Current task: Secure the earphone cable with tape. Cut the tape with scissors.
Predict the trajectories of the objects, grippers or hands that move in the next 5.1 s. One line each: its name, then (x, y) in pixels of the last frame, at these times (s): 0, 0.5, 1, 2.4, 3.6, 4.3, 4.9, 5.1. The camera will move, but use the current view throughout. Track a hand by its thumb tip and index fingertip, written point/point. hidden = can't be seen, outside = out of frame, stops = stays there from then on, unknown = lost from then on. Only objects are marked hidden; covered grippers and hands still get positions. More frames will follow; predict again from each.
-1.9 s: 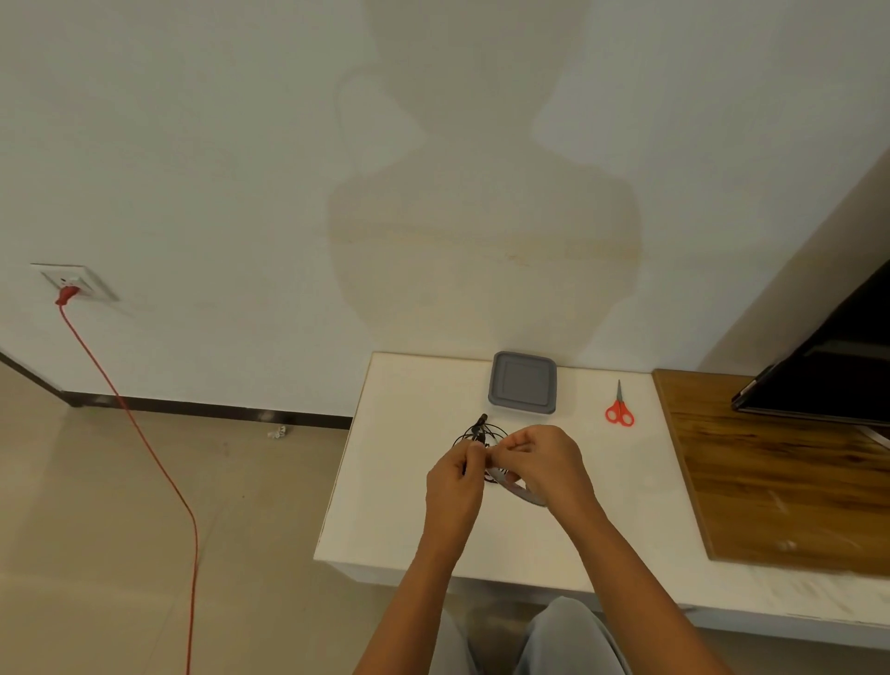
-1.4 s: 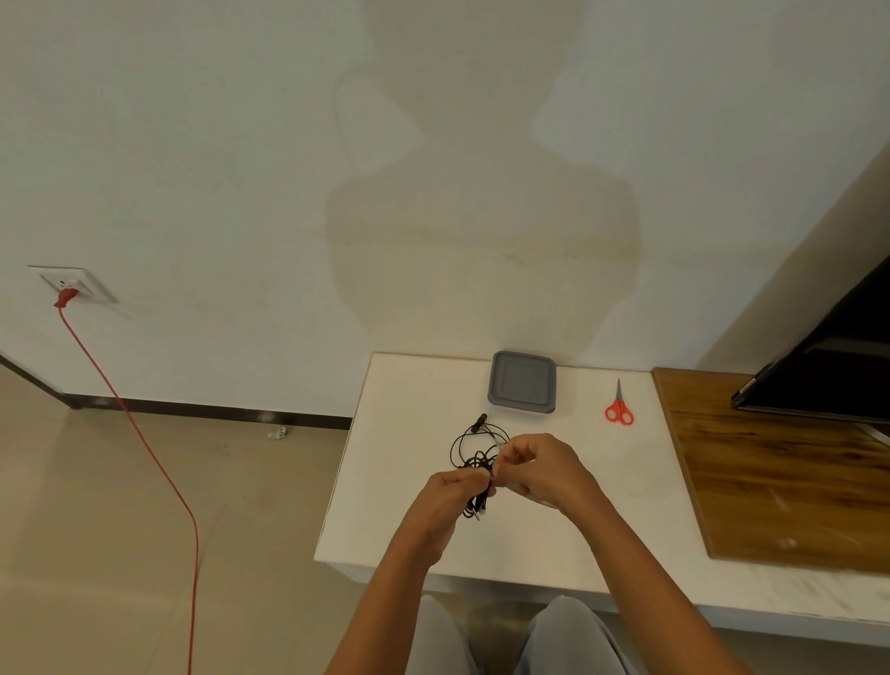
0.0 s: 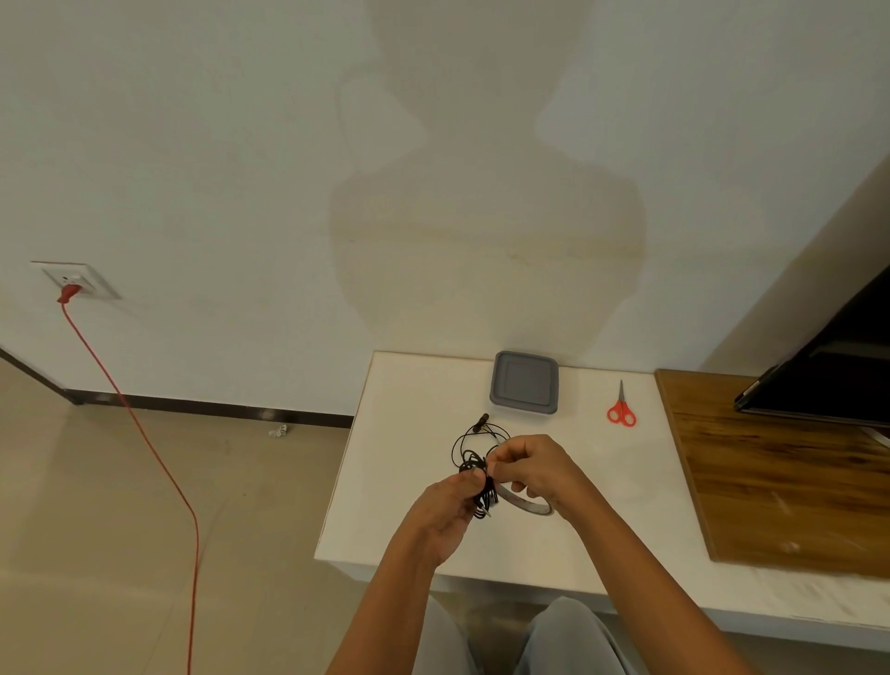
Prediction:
black earphone cable: (478, 488) (478, 483) (485, 485) (476, 469) (474, 486) stops
roll of tape: (526, 497) (524, 495) (522, 492) hidden (552, 479) stops
red-handled scissors: (622, 406) (622, 406) (622, 406) (622, 406) (592, 477) (525, 513) (524, 521) (534, 523)
left hand: (482, 479)/(494, 473) (480, 477)/(490, 473) (483, 469)/(487, 471) (498, 473)/(493, 482) (497, 487)/(492, 494) stops
right hand: (491, 471)/(488, 469) (487, 472)/(487, 464) (485, 471)/(498, 468) (521, 490)/(532, 487) (590, 492)/(605, 488) (518, 508)/(515, 533) (529, 537)/(523, 538) (533, 538)/(543, 536)

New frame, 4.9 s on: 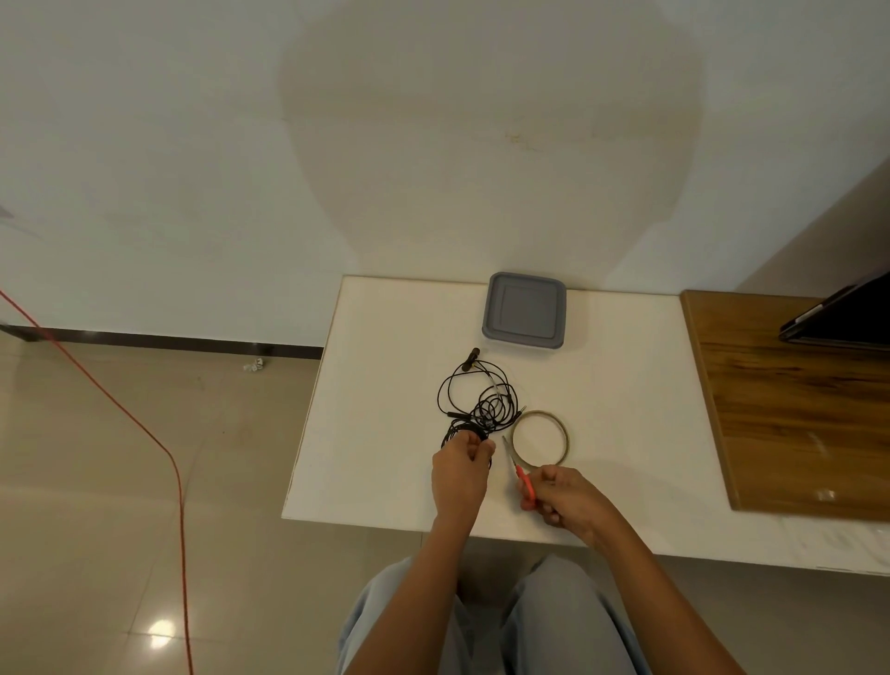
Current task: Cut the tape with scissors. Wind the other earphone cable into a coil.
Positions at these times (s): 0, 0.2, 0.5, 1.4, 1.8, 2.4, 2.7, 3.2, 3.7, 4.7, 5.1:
black earphone cable: (464, 434) (464, 432) (466, 430) (451, 430) (462, 438) (463, 440) (476, 439) (467, 428) (466, 444) (442, 471) (437, 468)
red-handled scissors: (521, 477) (533, 477) (544, 468) stops
left hand: (488, 438)/(484, 451) (486, 436)/(482, 447) (486, 430)/(482, 449) (458, 408)/(454, 415) (472, 432)/(467, 421) (466, 433)/(474, 432) (458, 422)/(480, 433) (411, 411)/(465, 420) (457, 435)/(464, 432) (415, 456)/(419, 445) (423, 457)/(417, 456)
right hand: (526, 491)/(520, 492) (531, 490)/(543, 488) (549, 474)/(554, 478) (465, 408)/(456, 418) (468, 437)/(477, 441) (472, 427)/(466, 436) (473, 426)/(472, 429) (465, 419)/(463, 414) (455, 435)/(477, 433) (439, 462)/(448, 457) (436, 463)/(453, 458)

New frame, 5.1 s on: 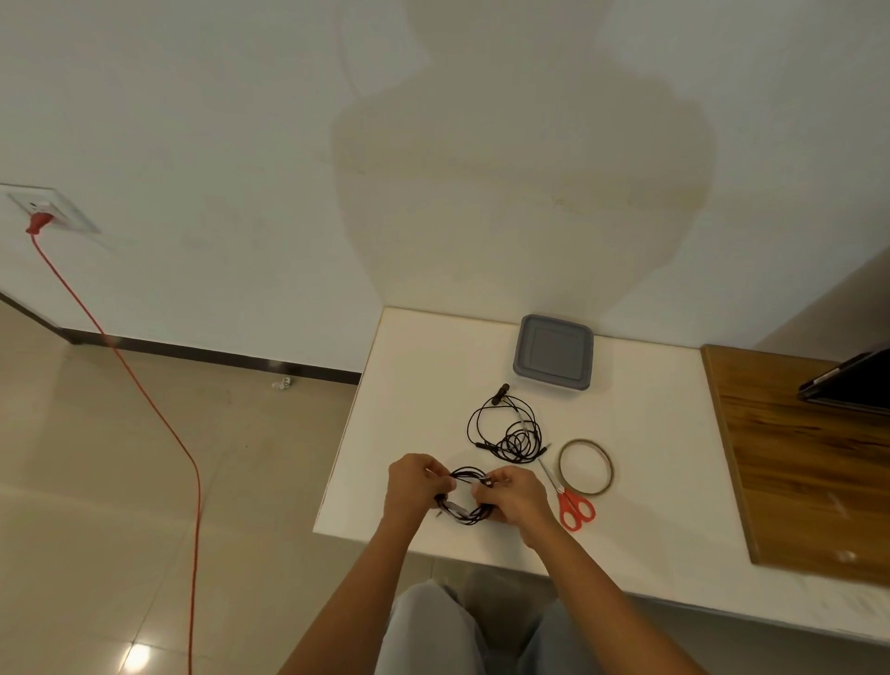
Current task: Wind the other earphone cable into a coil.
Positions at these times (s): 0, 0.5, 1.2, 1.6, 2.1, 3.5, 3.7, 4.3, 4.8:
black earphone cable: (508, 431) (501, 440) (544, 416) (558, 439) (547, 496) (502, 320) (495, 324) (473, 406) (482, 388)
left hand: (453, 484)/(448, 482) (440, 456)/(434, 452) (499, 324)/(497, 333) (434, 333)/(429, 363) (433, 328)/(453, 340) (339, 281)/(315, 319) (343, 262)/(372, 305) (392, 284)/(400, 317) (460, 330)/(450, 355)
right hand: (466, 490)/(482, 488) (502, 466)/(505, 446) (552, 274)/(534, 284) (793, 218)/(762, 240) (612, 355)/(602, 328) (710, 263)/(686, 270) (674, 310)/(647, 311) (626, 369)/(609, 371) (596, 258)/(562, 277)

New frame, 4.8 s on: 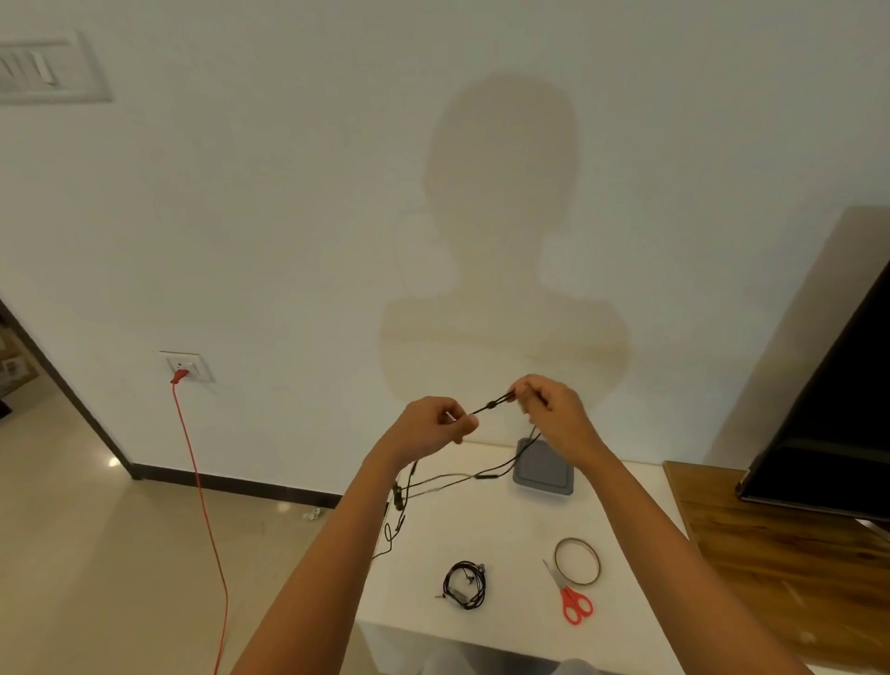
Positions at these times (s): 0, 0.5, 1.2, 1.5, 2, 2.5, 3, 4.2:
black earphone cable: (476, 415) (456, 491) (470, 470) (481, 447) (513, 407) (455, 458) (485, 450) (458, 481)
left hand: (469, 418)/(465, 433) (470, 411)/(472, 440) (456, 397)/(454, 431) (479, 390)/(479, 423) (444, 415)/(445, 442) (470, 396)/(478, 421) (465, 397)/(470, 420) (475, 403)/(479, 424)
right hand: (531, 382)/(517, 392) (495, 439)/(486, 419) (528, 433)/(526, 404) (497, 411)/(488, 425) (593, 400)/(575, 407) (466, 444)/(467, 427) (488, 416)/(467, 416) (487, 421)/(480, 414)

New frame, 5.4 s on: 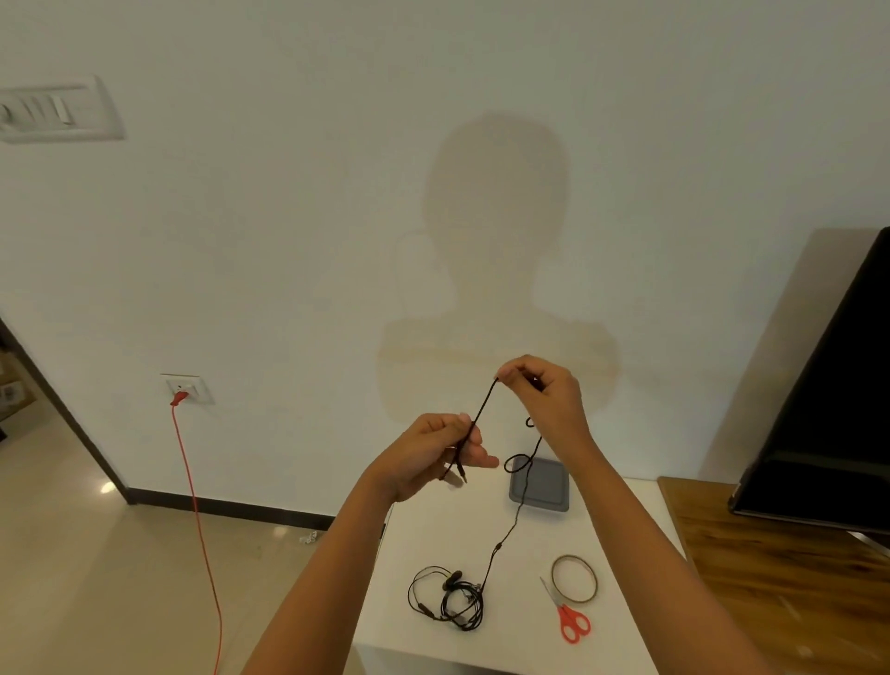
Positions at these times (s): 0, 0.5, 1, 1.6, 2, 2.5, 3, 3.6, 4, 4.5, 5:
black earphone cable: (480, 418) (449, 437) (463, 436) (437, 391) (441, 433) (437, 437) (470, 409) (466, 442) (464, 414) (465, 430) (473, 442)
left hand: (468, 414)/(478, 442) (424, 369)/(434, 385) (469, 411)/(479, 438) (429, 352)/(438, 371) (449, 402)/(461, 429) (452, 410)/(453, 438) (461, 365)/(468, 388) (476, 412)/(489, 439) (458, 374)/(466, 394) (467, 405)/(477, 427) (468, 401)/(478, 429)
right hand: (501, 370)/(495, 380) (471, 458)/(473, 489) (492, 377)/(488, 388) (452, 453)/(457, 487) (503, 341)/(497, 370) (548, 324)/(552, 379) (490, 400)/(505, 447) (487, 396)/(489, 409) (480, 422)/(468, 454) (502, 459)/(496, 463) (488, 402)/(487, 407)

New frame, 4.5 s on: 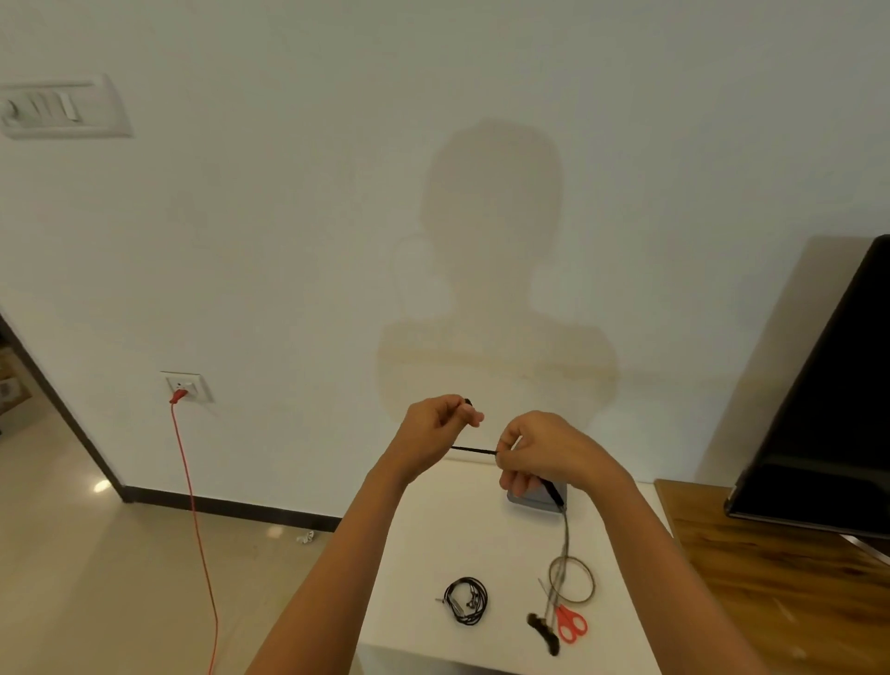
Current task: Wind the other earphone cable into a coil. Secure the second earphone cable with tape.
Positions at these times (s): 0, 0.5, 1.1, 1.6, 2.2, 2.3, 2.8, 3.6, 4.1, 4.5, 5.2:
black earphone cable: (467, 429) (475, 440) (450, 434) (478, 469) (492, 518) (496, 521) (497, 531) (474, 445) (471, 407) (454, 404) (472, 412)
roll of tape: (572, 579) (572, 579) (572, 579) (572, 579) (572, 579) (572, 579) (570, 575) (518, 491) (505, 468) (502, 468) (533, 470)
left hand: (470, 404)/(478, 426) (471, 400)/(481, 427) (457, 400)/(467, 428) (476, 428)/(492, 452) (488, 490)/(494, 508) (488, 502)/(492, 516) (490, 517)/(491, 526) (493, 449)/(496, 458) (487, 415)/(489, 424) (472, 405)/(481, 414) (499, 422)/(493, 421)
right hand: (503, 458)/(497, 462) (490, 402)/(489, 407) (471, 451)/(470, 467) (482, 435)/(477, 429) (497, 483)/(492, 488) (514, 495)/(508, 502) (550, 596)/(558, 597) (537, 493)/(528, 487) (517, 447)/(511, 454) (519, 450)/(505, 443) (541, 433)/(536, 444)

